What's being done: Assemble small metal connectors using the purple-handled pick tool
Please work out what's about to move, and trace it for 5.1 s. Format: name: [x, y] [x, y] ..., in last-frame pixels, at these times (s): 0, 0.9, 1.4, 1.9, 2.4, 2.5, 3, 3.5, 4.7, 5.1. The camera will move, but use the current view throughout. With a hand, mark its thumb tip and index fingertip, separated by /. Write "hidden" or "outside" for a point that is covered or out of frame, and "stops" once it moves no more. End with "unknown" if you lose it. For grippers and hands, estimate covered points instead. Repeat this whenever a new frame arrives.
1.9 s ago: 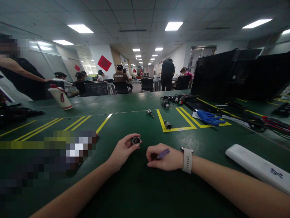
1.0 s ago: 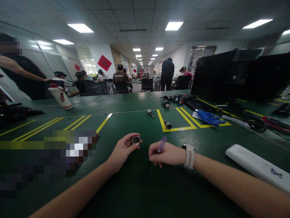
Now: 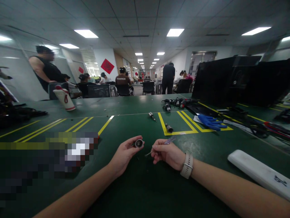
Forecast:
purple-handled pick tool: [159, 147] [156, 158] [155, 161] [153, 162] [162, 156] [162, 155] [160, 155] [160, 151] [153, 156] [153, 157]
cylindrical metal connector: [139, 144] [140, 147] [139, 148] [140, 148] [132, 144] [128, 141] [132, 146] [137, 146] stops
left hand: [141, 148]/[141, 137] [143, 149]/[144, 141] [142, 148]/[143, 142] [142, 148]/[144, 142] [135, 142]/[135, 136] [130, 140]/[130, 135] [136, 145]/[135, 140] [138, 149]/[140, 139] stops
right hand: [152, 146]/[154, 150] [145, 153]/[143, 155] [145, 156]/[142, 157] [145, 155]/[142, 158] [148, 165]/[151, 166] [149, 166]/[152, 166] [148, 167]/[150, 167] [147, 153]/[148, 153] [145, 154]/[137, 151] [145, 153]/[137, 151]

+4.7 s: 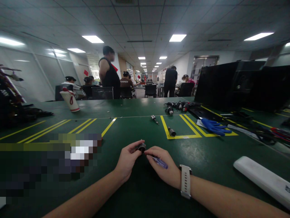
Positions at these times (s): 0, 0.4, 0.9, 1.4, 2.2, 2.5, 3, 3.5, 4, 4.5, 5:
purple-handled pick tool: [157, 160] [157, 160] [157, 161] [157, 160] [158, 160] [156, 161] [158, 158] [153, 158] [149, 149] [156, 158] [154, 160]
left hand: [142, 151]/[144, 141] [142, 152]/[144, 141] [143, 152]/[144, 141] [143, 153]/[145, 141] [143, 153]/[146, 143] [143, 153]/[146, 143] [139, 149]/[143, 141] [138, 147]/[142, 142] [138, 147]/[142, 143] [139, 151]/[141, 142] [142, 151]/[143, 142]
right hand: [148, 157]/[141, 154] [148, 157]/[141, 154] [149, 157]/[141, 156] [149, 157]/[142, 155] [149, 157]/[141, 156] [148, 158]/[141, 157] [147, 161]/[142, 163] [144, 162]/[139, 164] [144, 162]/[144, 166] [146, 155]/[143, 154] [146, 156]/[143, 157]

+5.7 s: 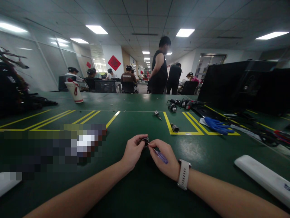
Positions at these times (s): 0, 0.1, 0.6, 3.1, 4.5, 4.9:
purple-handled pick tool: [158, 153] [158, 153] [158, 153] [186, 169] [172, 139] [170, 140]
cylindrical metal connector: [145, 142] [145, 142] [145, 142] hidden [190, 121] [190, 121]
cylindrical metal connector: [175, 128] [175, 128] [175, 128] [175, 128] [147, 147] [149, 146]
right hand: [151, 149]/[148, 149] [151, 149]/[148, 149] [152, 148]/[148, 149] [191, 182]/[183, 183] [163, 135]/[159, 138] [162, 138]/[162, 142]

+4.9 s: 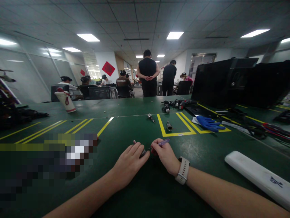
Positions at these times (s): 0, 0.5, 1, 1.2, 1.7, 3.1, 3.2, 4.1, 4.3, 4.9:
purple-handled pick tool: [160, 144] [159, 143] [157, 143] [156, 142] [163, 138] [158, 152] [156, 155] [153, 164] stops
cylindrical metal connector: [141, 152] [178, 149] [167, 126] [150, 123] [140, 143] [140, 147] stops
left hand: [139, 158]/[149, 155] [181, 162]/[189, 152] [168, 133]/[171, 125] [151, 125]/[151, 119] [142, 146]/[143, 137] [142, 150]/[143, 140] [142, 150]/[143, 140] [143, 149]/[144, 142] stops
right hand: [152, 143]/[152, 147] [153, 146]/[149, 141] [144, 151]/[141, 152] [150, 145]/[152, 153] [155, 140]/[157, 148] [149, 151]/[144, 152] [148, 152]/[143, 153] [148, 159]/[141, 158] stops

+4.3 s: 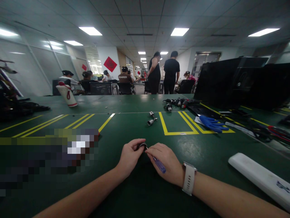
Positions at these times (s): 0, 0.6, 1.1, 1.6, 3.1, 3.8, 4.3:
purple-handled pick tool: [156, 161] [155, 162] [165, 145] [164, 145] [157, 155] stops
right hand: [150, 157]/[143, 156] [151, 159]/[143, 156] [157, 150]/[157, 155] [157, 150]/[155, 155] [148, 153]/[142, 153] stops

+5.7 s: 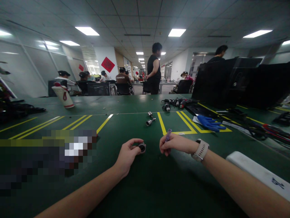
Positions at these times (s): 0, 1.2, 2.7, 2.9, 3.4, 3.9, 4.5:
purple-handled pick tool: [167, 139] [163, 142] [154, 163] [154, 163] [156, 163] [156, 162] [154, 166]
right hand: [161, 148]/[163, 153] [156, 150]/[158, 156] [148, 159]/[143, 159] stops

